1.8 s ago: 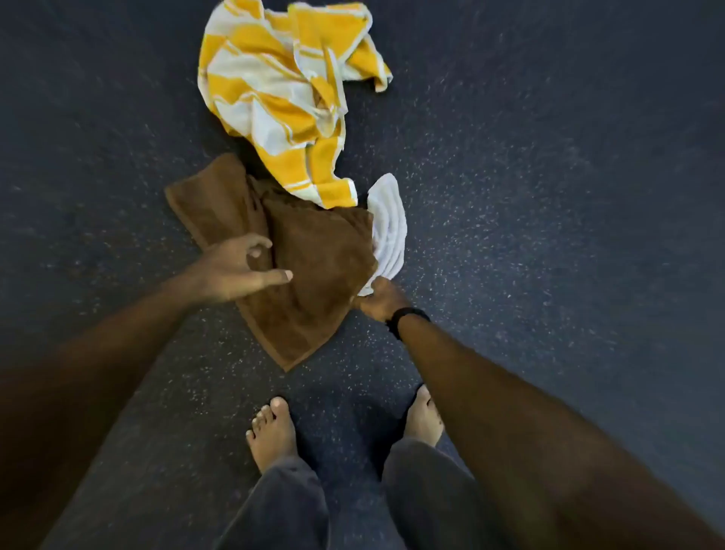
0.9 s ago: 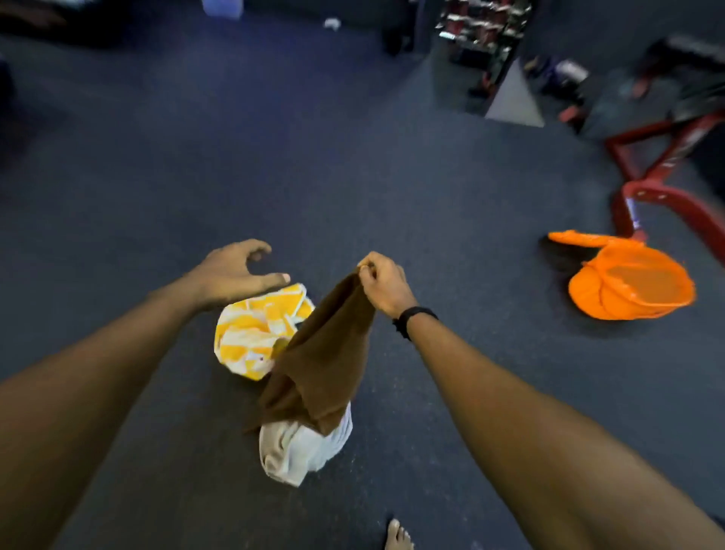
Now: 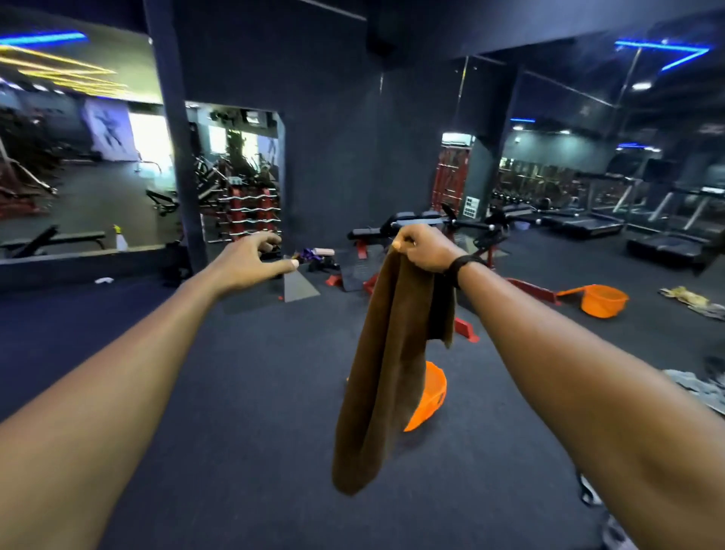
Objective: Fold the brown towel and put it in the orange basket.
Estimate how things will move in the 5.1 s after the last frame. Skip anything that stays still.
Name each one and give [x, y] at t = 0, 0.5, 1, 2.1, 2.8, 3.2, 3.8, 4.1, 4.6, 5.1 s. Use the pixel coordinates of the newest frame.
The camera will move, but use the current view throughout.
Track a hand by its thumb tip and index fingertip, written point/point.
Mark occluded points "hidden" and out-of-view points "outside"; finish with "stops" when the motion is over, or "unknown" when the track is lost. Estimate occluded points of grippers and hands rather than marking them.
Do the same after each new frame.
brown towel: [387, 357] [511, 369] [507, 297] [467, 250] [445, 225] [441, 227] [435, 231] [432, 235] [449, 231] [452, 233]
left hand: [298, 264]/[284, 241] [408, 263]/[397, 247] [436, 237]/[430, 228] [466, 216]/[453, 217] [435, 194]/[432, 195] [427, 187]/[431, 187] [412, 161]/[411, 162] [414, 174]/[408, 178] [435, 191]/[438, 191] [433, 191]/[432, 190]
right hand: [399, 247]/[397, 255] [506, 255]/[508, 262] [521, 234]/[520, 238] [462, 213]/[464, 200] [439, 187]/[443, 175] [437, 196]/[440, 194] [440, 227]/[440, 227] [442, 210]/[444, 205] [442, 187]/[440, 182] [445, 189]/[443, 188]

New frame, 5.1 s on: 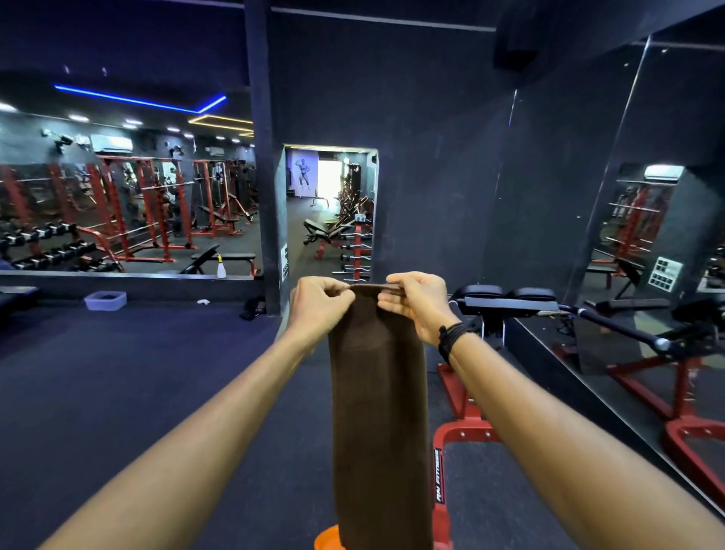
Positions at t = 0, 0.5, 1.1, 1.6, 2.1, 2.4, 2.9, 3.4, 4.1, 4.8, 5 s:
brown towel: [381, 414] [343, 401] [374, 402] [403, 381] [371, 429] [387, 402] [385, 417] [360, 416] [355, 394] [365, 391] [370, 392]
left hand: [349, 292]/[351, 287] [336, 282]/[344, 280] [300, 289]/[303, 282] [362, 256]/[356, 250] [346, 302]/[344, 307] [347, 340]/[347, 333] [355, 374]/[348, 364] [337, 300]/[335, 294] [326, 306]/[323, 294] [334, 327]/[327, 289] [339, 319]/[334, 297]
right hand: [399, 286]/[385, 285] [412, 371]/[441, 362] [421, 284]/[432, 269] [466, 250]/[470, 239] [421, 315]/[415, 314] [435, 350]/[432, 346] [443, 355]/[440, 350] [422, 312]/[418, 312] [404, 317]/[405, 312] [428, 311]/[441, 288] [434, 311]/[440, 290]

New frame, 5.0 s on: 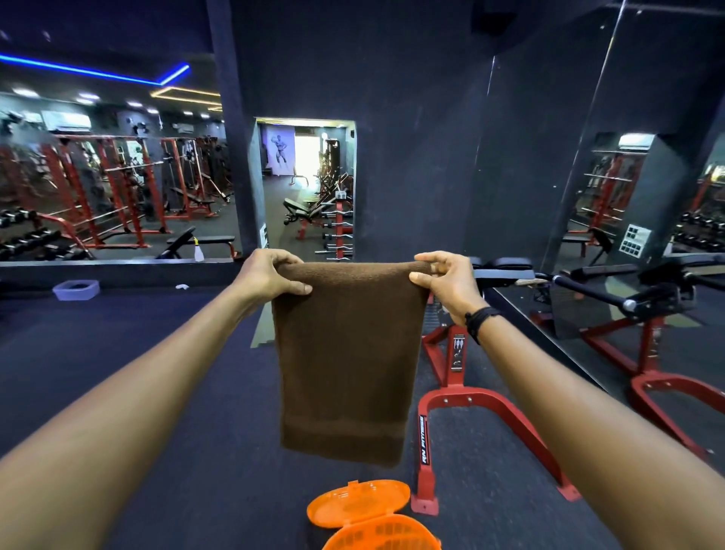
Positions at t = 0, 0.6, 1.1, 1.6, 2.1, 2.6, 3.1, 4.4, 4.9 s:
brown towel: [348, 361] [354, 373] [355, 329] [352, 362] [359, 348] [357, 340] [374, 329] [393, 444] [386, 519]
left hand: [312, 290]/[307, 268] [321, 300]/[307, 295] [320, 308]/[314, 306] [317, 313]/[297, 272] [315, 308]/[305, 280] [313, 292]/[302, 282] [306, 282]/[308, 286] [337, 452]/[324, 439] [339, 515]/[330, 501]
right hand: [409, 278]/[415, 258] [417, 287]/[424, 288] [416, 299]/[407, 300] [412, 317]/[423, 272] [413, 305]/[411, 268] [414, 285]/[416, 278] [414, 299]/[410, 294] [401, 439]/[405, 429] [394, 514]/[396, 501]

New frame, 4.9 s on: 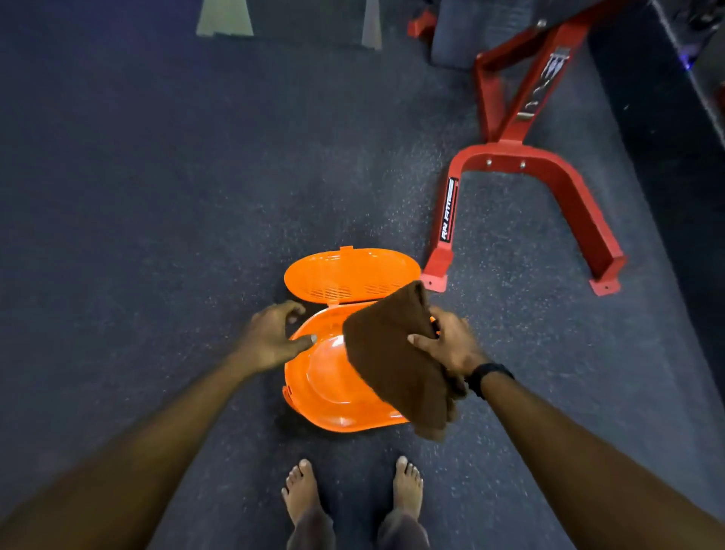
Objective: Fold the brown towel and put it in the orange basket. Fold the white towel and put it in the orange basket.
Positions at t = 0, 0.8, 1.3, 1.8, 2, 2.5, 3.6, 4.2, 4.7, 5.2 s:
brown towel: [399, 357] [355, 368] stops
left hand: [315, 339]/[302, 310] [333, 108]/[279, 50] unknown
right hand: [411, 341]/[416, 319] [494, 45]/[508, 10] unknown

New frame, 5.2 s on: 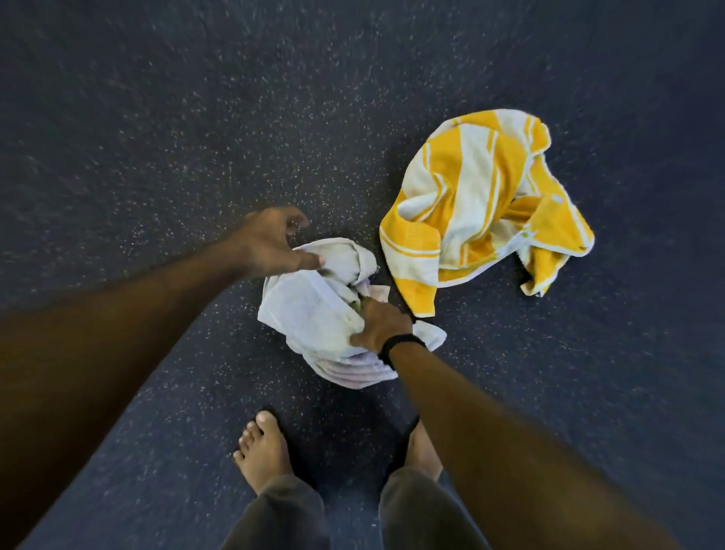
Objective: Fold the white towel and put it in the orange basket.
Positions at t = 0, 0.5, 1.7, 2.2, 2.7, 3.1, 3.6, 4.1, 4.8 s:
white towel: [326, 314] [425, 250] hidden hidden hidden hidden hidden hidden hidden
left hand: [324, 261]/[308, 221] outside unknown
right hand: [349, 335]/[361, 305] outside/[664, 7] unknown

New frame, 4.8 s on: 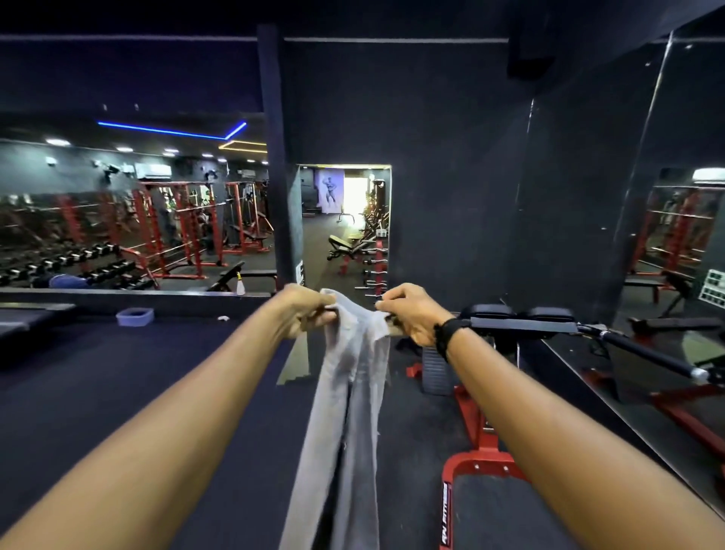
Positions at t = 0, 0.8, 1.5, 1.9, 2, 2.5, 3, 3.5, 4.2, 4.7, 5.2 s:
white towel: [346, 420] [390, 424] [343, 406] [354, 425] [365, 429] [384, 404] [371, 431] [359, 426] [343, 430] [333, 424] [347, 417]
left hand: [335, 300]/[332, 304] [363, 317]/[371, 296] [290, 298]/[311, 286] [290, 317]/[286, 314] [291, 323]/[290, 319] [326, 277]/[327, 269] [337, 311]/[341, 316] [326, 340]/[325, 335] [294, 327]/[293, 332] [284, 301]/[289, 296] [293, 311]/[288, 305]
right hand: [379, 309]/[393, 303] [376, 308]/[375, 305] [414, 314]/[427, 320] [411, 324]/[426, 323] [417, 329]/[429, 324] [448, 285]/[449, 267] [424, 308]/[424, 320] [417, 326]/[410, 321] [397, 334]/[397, 333] [399, 305]/[396, 308] [407, 313]/[407, 302]

